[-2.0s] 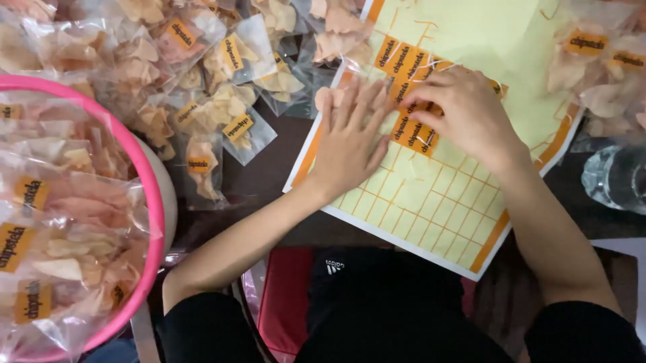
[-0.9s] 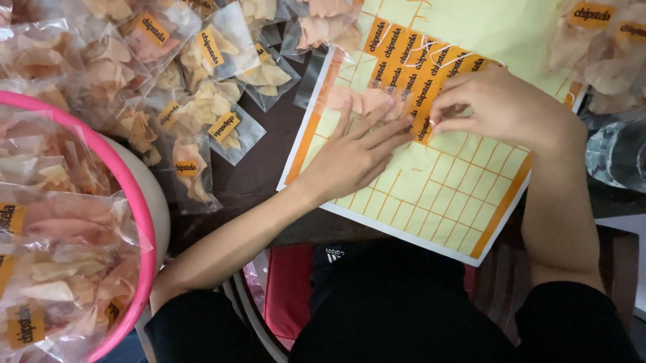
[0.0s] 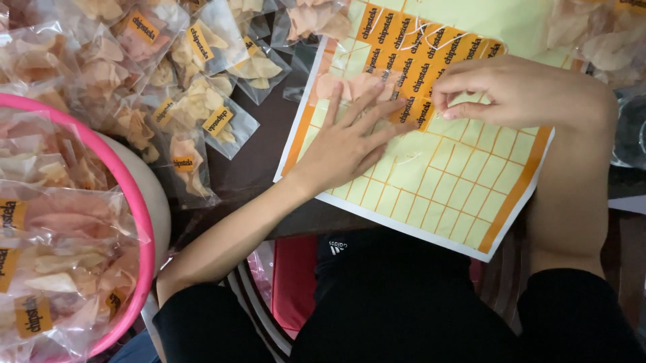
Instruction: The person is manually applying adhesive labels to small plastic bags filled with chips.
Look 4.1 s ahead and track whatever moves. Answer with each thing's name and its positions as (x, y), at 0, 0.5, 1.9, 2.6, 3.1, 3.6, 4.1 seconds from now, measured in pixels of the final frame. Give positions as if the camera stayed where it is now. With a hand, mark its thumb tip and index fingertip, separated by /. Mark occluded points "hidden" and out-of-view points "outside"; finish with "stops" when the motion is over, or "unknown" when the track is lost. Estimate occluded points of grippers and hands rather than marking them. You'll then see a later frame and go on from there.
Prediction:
left hand: (385, 145)/(416, 125) (394, 139)/(402, 127) (401, 140)/(403, 132) (402, 140)/(414, 128) (402, 144)/(403, 128) (402, 140)/(403, 124) (399, 129)/(393, 113)
right hand: (451, 112)/(449, 120) (437, 127)/(450, 129) (432, 120)/(419, 114) (460, 137)/(467, 142) (442, 118)/(480, 137) (430, 105)/(437, 107) (428, 104)/(432, 106)

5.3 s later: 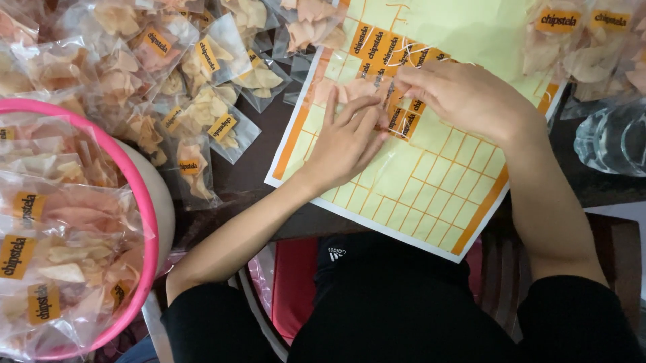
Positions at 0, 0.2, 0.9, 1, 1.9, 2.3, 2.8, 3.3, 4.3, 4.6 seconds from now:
orange chipstela label sticker: (407, 91) (407, 91) (407, 91) (407, 91) (407, 91) (405, 91) (404, 89) (412, 82) (416, 76) (409, 81)
left hand: (386, 133)/(381, 128) (393, 140)/(399, 117) (391, 138)/(401, 129) (390, 137)/(400, 129) (394, 146)/(402, 126) (386, 135)/(403, 128) (386, 135)/(395, 128) (387, 136)/(395, 127) (387, 138)/(393, 131) (381, 133)/(393, 129)
right hand: (414, 92)/(403, 93) (417, 91)/(400, 84) (431, 95)/(424, 123) (428, 97)/(414, 121) (410, 94)/(407, 92) (412, 88)/(407, 90) (412, 90)/(404, 92) (415, 83)/(416, 80) (423, 76)/(426, 76) (411, 79)/(416, 76)

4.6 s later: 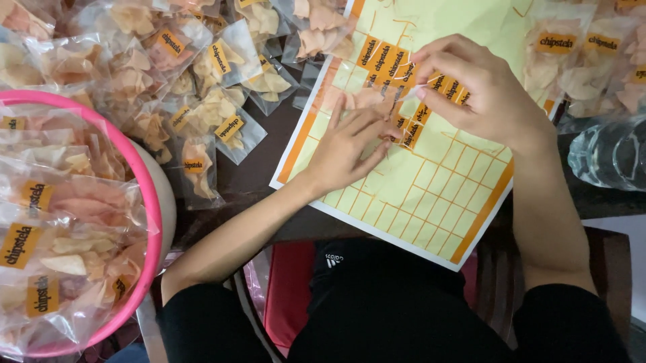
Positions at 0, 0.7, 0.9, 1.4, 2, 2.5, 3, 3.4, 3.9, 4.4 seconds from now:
small clear bag of pink chips: (357, 100) (364, 122) (365, 134) (367, 133) (371, 147) (372, 161) (358, 151) (337, 125) (346, 125) (352, 117)
orange chipstela label sticker: (417, 91) (389, 93) (386, 92) (385, 102) (368, 122) (373, 142) (375, 120) (377, 121) (367, 118) (386, 111)
left hand: (386, 140)/(398, 137) (379, 137)/(378, 102) (360, 125)/(373, 105) (370, 127)/(345, 92) (375, 158)/(358, 108) (378, 172)/(376, 110) (343, 129)/(353, 120) (321, 90)/(337, 101) (358, 117)/(351, 81) (350, 109)/(353, 92)
right hand: (418, 89)/(423, 86) (390, 92)/(393, 90) (393, 89)/(389, 88) (394, 101)/(377, 98) (366, 123)/(362, 118) (376, 137)/(366, 142) (375, 126)/(366, 116) (380, 121)/(373, 123) (368, 114)/(360, 115) (397, 99)/(402, 95)

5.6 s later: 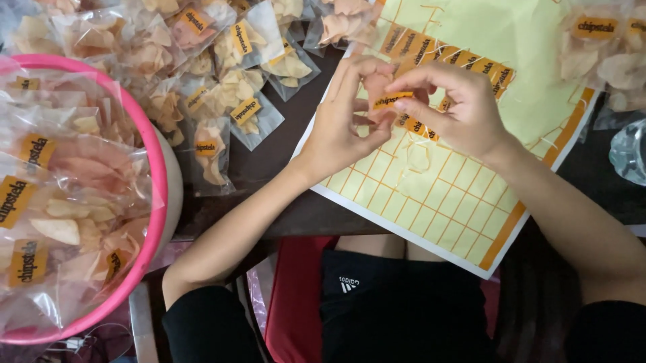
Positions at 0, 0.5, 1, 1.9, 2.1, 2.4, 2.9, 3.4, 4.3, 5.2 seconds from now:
orange chipstela label sticker: (394, 100) (391, 110) (393, 111) (395, 115) (394, 115) (395, 114) (395, 114) (396, 113) (392, 113) (387, 110)
left hand: (393, 113)/(391, 73) (393, 119)/(394, 74) (400, 122)/(397, 74) (392, 119)/(395, 67) (394, 118)/(395, 62) (388, 115)/(392, 64) (390, 114)/(393, 64) (389, 114)/(393, 65) (387, 112)/(392, 67) (380, 110)/(386, 60)
right hand: (395, 100)/(391, 92) (393, 114)/(400, 95) (396, 113)/(401, 93) (399, 117)/(399, 95) (400, 117)/(399, 93) (397, 120)/(402, 95) (396, 119)/(404, 94) (399, 120)/(407, 96) (396, 123)/(409, 95) (399, 107)/(413, 86)

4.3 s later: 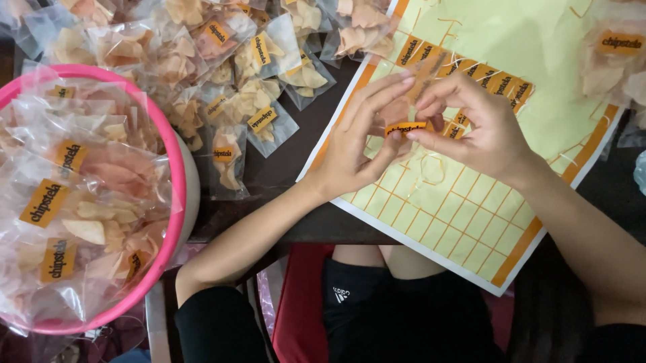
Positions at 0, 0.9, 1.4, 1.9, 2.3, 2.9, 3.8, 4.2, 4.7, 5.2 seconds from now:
small clear bag of pink chips: (402, 111) (397, 112) (397, 110) (400, 108) (402, 109) (403, 113) (402, 113) (401, 119) (394, 129) (406, 113)
left hand: (400, 129)/(407, 86) (393, 127)/(401, 79) (409, 130)/(404, 77) (410, 129)/(403, 77) (409, 128)/(406, 86) (408, 132)/(407, 89) (409, 135)/(403, 83) (407, 138)/(403, 80) (391, 123)/(394, 72) (403, 125)/(372, 58)
right hand: (410, 138)/(423, 111) (413, 122)/(427, 103) (416, 123)/(432, 105) (417, 117)/(434, 102) (414, 115)/(433, 99) (413, 117)/(439, 95) (412, 122)/(438, 91) (413, 124)/(438, 86) (409, 128)/(403, 123) (424, 115)/(427, 109)

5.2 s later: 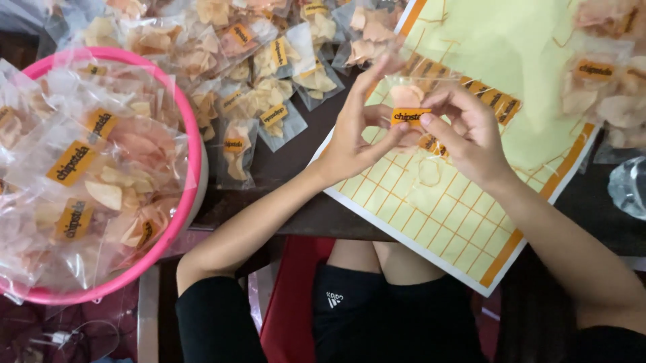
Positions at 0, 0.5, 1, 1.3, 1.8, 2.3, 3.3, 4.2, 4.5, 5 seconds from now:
orange chipstela label sticker: (410, 117) (409, 106) (410, 102) (404, 104) (406, 114) (408, 117) (402, 106) (407, 111) (406, 115) (406, 120)
left hand: (406, 121)/(384, 57) (411, 116)/(408, 90) (394, 102)/(401, 87) (394, 93)/(403, 76) (416, 124)/(414, 95) (414, 127)/(411, 85) (398, 103)/(405, 88) (415, 116)/(418, 91) (409, 114)/(418, 89) (402, 113)/(414, 93)
right hand: (424, 115)/(427, 111) (415, 116)/(412, 88) (414, 106)/(414, 96) (416, 113)/(415, 99) (419, 116)/(420, 107) (413, 119)/(414, 106) (411, 118)/(408, 99) (412, 120)/(414, 111) (414, 119)/(414, 111) (411, 127)/(415, 116)

